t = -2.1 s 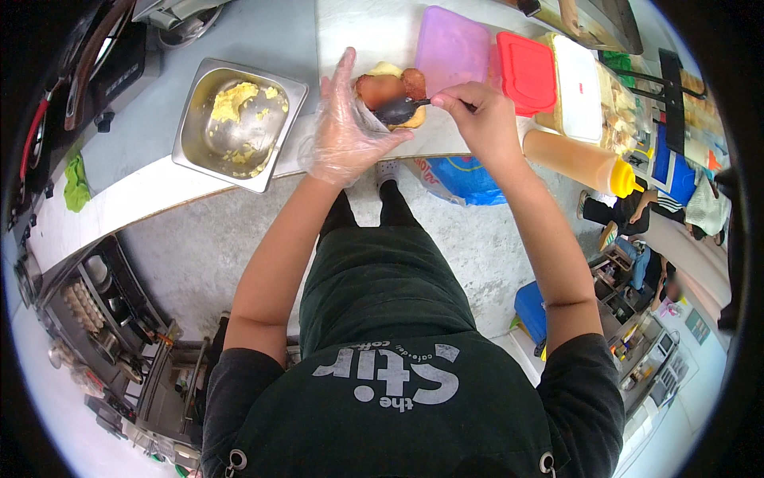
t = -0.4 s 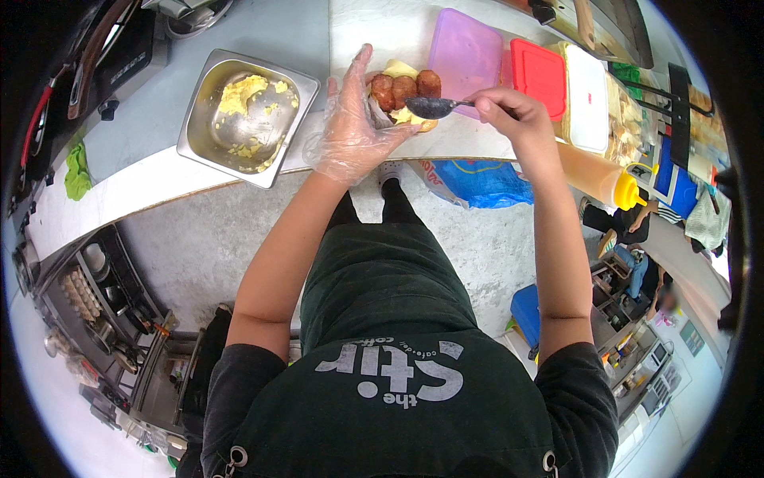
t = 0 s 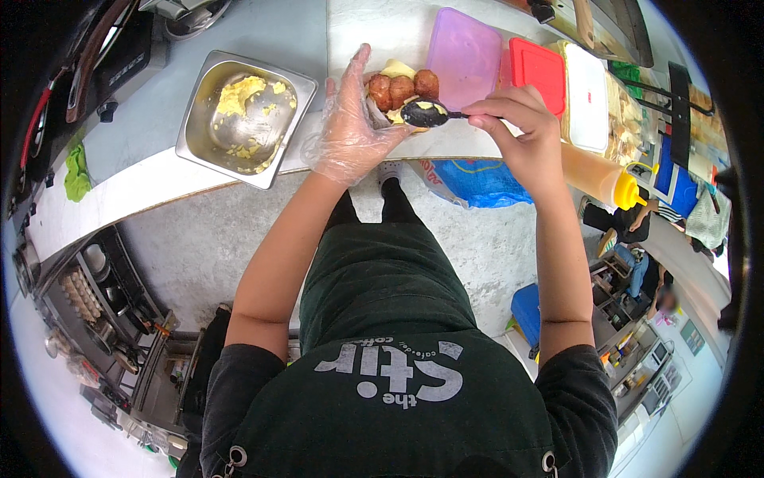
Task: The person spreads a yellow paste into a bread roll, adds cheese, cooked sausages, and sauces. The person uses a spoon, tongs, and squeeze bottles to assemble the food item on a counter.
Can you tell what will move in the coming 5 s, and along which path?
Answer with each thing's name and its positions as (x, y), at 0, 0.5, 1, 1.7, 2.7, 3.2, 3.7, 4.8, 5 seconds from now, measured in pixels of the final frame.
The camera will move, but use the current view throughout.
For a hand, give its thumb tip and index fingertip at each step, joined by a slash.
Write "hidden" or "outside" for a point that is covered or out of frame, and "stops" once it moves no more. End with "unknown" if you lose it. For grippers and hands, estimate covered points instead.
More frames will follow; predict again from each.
black plastic spoon: (434, 114) (420, 111) (434, 112) (427, 109) (416, 124) (504, 100) (320, 85) (232, 134) (232, 134)
left hand: (414, 131)/(366, 49) (409, 125)/(364, 50) (398, 121)/(369, 52) (387, 113)/(371, 53) (373, 115)/(371, 55) (379, 109)/(364, 49) (290, 127)/(250, 73) (336, 95)/(310, 48) (368, 79)/(338, 30)
right hand: (476, 120)/(473, 108) (471, 125)/(459, 116) (486, 135)/(473, 119) (475, 132)/(463, 119) (466, 143)/(452, 130) (522, 126)/(521, 117) (386, 105)/(371, 88) (578, 246)/(588, 238) (641, 238)/(650, 234)

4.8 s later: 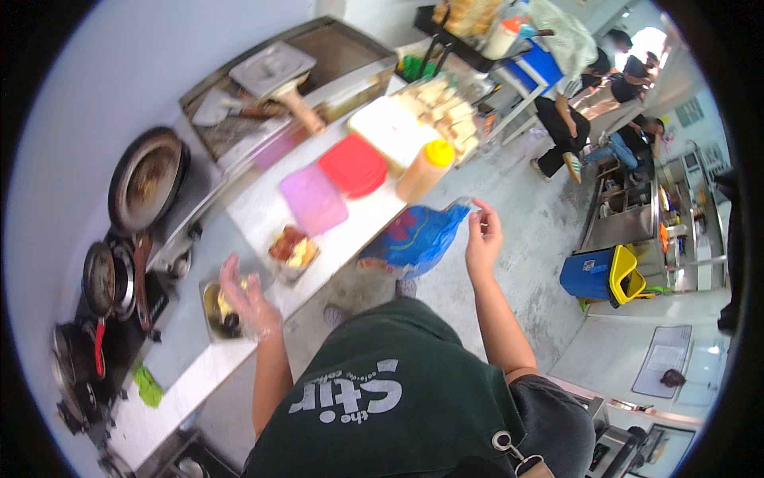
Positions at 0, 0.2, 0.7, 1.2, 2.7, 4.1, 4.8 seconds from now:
white squeeze bottle with orange cap: (503, 38) (503, 38) (498, 36) (529, 6) (325, 214) (308, 211) (298, 223)
left hand: (250, 273)/(231, 260) (256, 258)/(234, 246) (298, 298)/(272, 293) (372, 222)/(335, 207) (319, 310)/(268, 313) unknown
right hand: (469, 213)/(469, 201) (513, 146)/(515, 133) (479, 28)/(490, 27) outside (305, 217)/(311, 151) (291, 207)/(308, 163) (282, 215)/(296, 179)

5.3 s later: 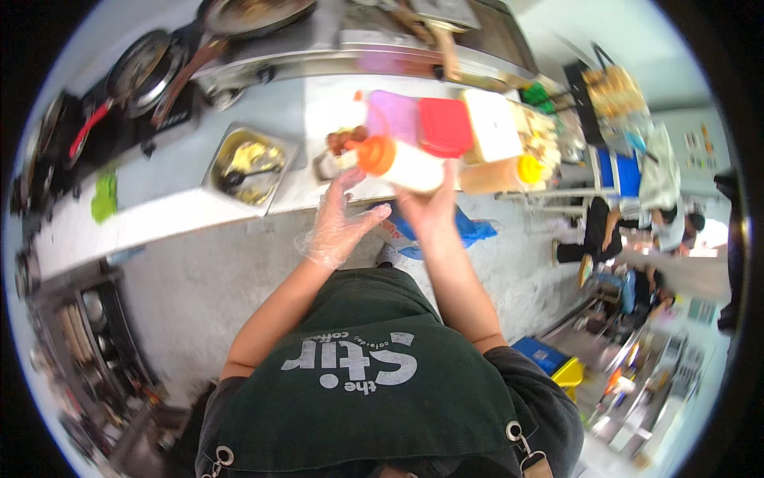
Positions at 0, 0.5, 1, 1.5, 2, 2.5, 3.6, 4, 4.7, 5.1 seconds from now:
white squeeze bottle with orange cap: (403, 164) (546, 134) (626, 126) (624, 138) stops
small metal shaker: hidden hidden hidden hidden (624, 124) (468, 132) (375, 151) (387, 150) (426, 176) (431, 173)
yellow squeeze bottle with yellow cap: (499, 174) (499, 174) (499, 174) (499, 174) (499, 174) (499, 174) (499, 174) (499, 174) (504, 177) (512, 193)
left hand: (385, 211)/(360, 175) (571, 162)/(564, 113) (636, 145)/(633, 114) (600, 138)/(607, 118) (621, 130)/(633, 121) (471, 162)/(485, 101) (234, 186)/(226, 167) (308, 193)/(294, 168) (430, 188)/(424, 161) (430, 193)/(417, 160)
right hand: (451, 160)/(423, 150) (504, 232)/(477, 226) (549, 290)/(545, 282) (524, 315)/(521, 311) (576, 262)/(568, 251) (501, 154)/(479, 127) (369, 159)/(392, 142) (404, 156)/(392, 145) (508, 190)/(474, 181) (506, 187)/(495, 179)

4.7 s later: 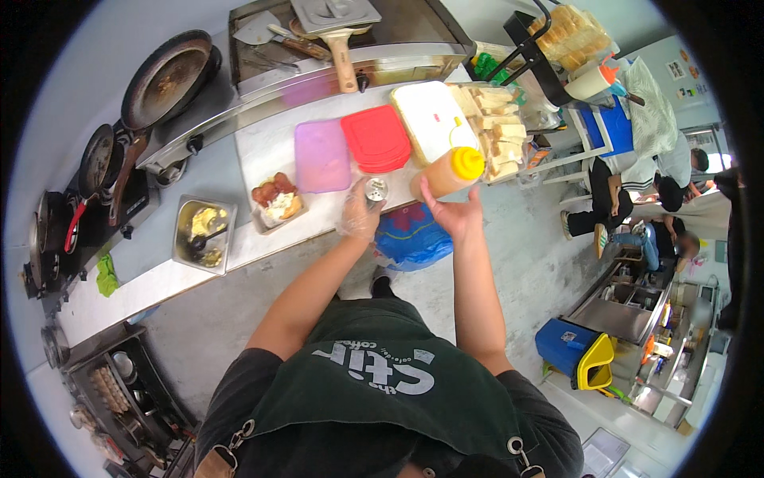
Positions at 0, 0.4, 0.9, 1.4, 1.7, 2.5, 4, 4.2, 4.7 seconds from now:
yellow squeeze bottle with yellow cap: (448, 173) (459, 191) (462, 153) (269, 175) (234, 193) (288, 176) (283, 161) (278, 178) (325, 133)
left hand: (384, 202)/(369, 177) (381, 210)/(357, 181) (280, 258)/(261, 238) (226, 300)/(212, 290) (216, 303)/(203, 295) (209, 306)/(198, 298) (212, 305)/(200, 297) (212, 303)/(199, 295) (209, 294)/(196, 285)
right hand: (469, 182)/(430, 183) (465, 180)/(449, 175) (536, 152)/(507, 107) (303, 137)/(312, 72) (260, 169)/(281, 99) (297, 157)/(308, 133) (286, 150)/(303, 120) (277, 163)/(295, 132) (360, 111)/(370, 81)

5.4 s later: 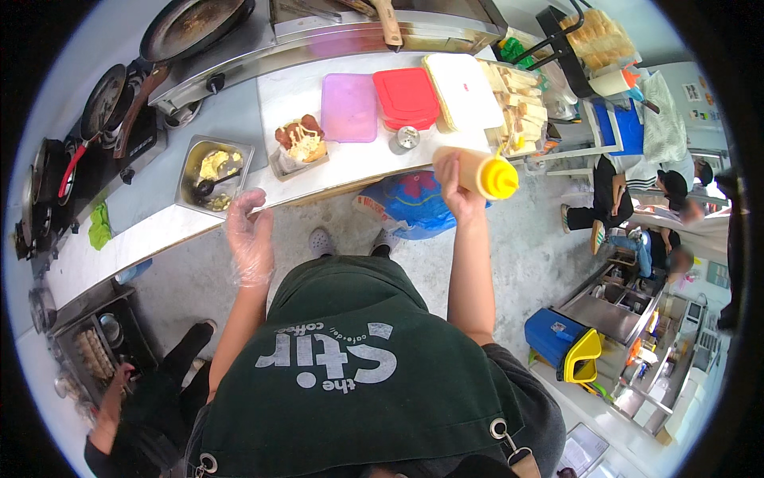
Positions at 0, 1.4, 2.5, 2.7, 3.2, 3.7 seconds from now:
yellow squeeze bottle with yellow cap: (475, 171) (647, 111) (605, 56) stops
left hand: (267, 212)/(258, 196) (406, 165)/(398, 142) (594, 85)/(590, 62) (587, 118)/(589, 98) (280, 214)/(258, 206) (232, 226)/(226, 214)
right hand: (473, 158)/(452, 153) (655, 108)/(675, 122) (563, 228)/(571, 221) (523, 222)/(520, 216) (342, 180)/(333, 139) (321, 174)/(326, 132)

